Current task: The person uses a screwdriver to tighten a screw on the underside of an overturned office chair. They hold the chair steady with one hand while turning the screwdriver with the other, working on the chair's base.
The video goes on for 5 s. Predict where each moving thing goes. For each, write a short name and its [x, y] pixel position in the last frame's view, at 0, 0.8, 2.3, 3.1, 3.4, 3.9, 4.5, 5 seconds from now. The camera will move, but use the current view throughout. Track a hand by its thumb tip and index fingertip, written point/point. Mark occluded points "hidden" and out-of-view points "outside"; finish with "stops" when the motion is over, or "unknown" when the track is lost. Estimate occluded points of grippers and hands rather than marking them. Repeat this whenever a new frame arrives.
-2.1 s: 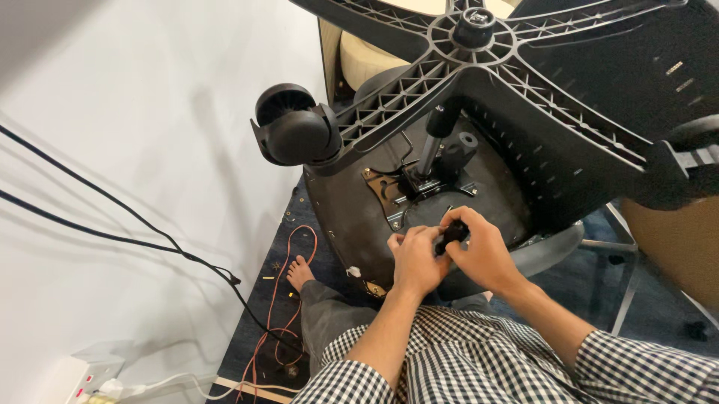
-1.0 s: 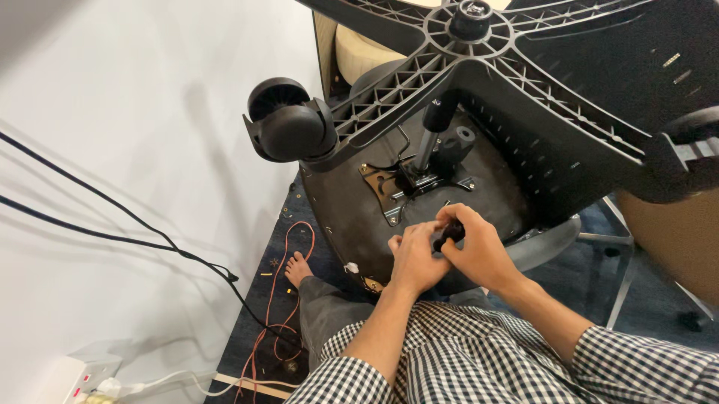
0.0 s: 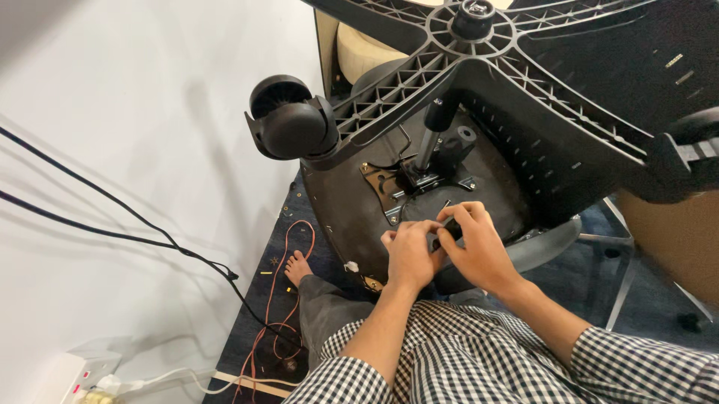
right hand: [443, 233]/[444, 217] [441, 238]/[444, 214] [442, 243]/[438, 223] [447, 244]/[439, 226] [444, 236]/[447, 206] [439, 236]/[443, 209] [449, 228]/[446, 200] [444, 232]/[449, 204]

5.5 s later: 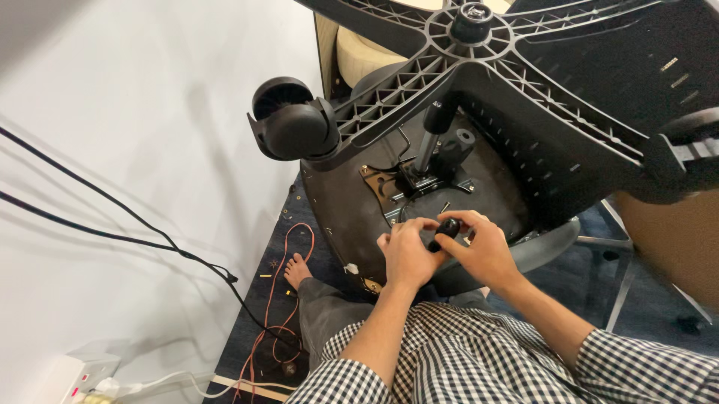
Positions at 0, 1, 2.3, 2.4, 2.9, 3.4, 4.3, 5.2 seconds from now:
right hand: [441, 240]/[443, 217] [444, 233]/[452, 196] [442, 238]/[446, 208] [444, 234]/[446, 206] [448, 231]/[451, 202] [445, 228]/[446, 207] [437, 229]/[439, 208] [443, 234]/[439, 210]

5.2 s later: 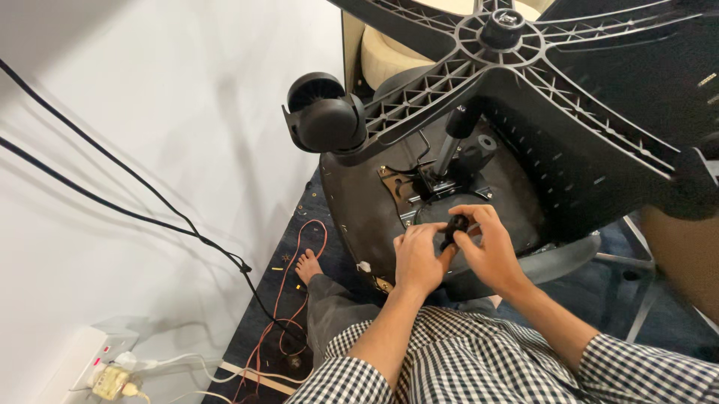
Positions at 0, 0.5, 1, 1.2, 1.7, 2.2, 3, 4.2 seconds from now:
right hand: [457, 236]/[454, 213] [450, 237]/[457, 203] [457, 233]/[454, 211] [453, 239]/[456, 217] [462, 234]/[460, 215] [460, 243]/[470, 221] [454, 236]/[454, 212] [456, 242]/[455, 217]

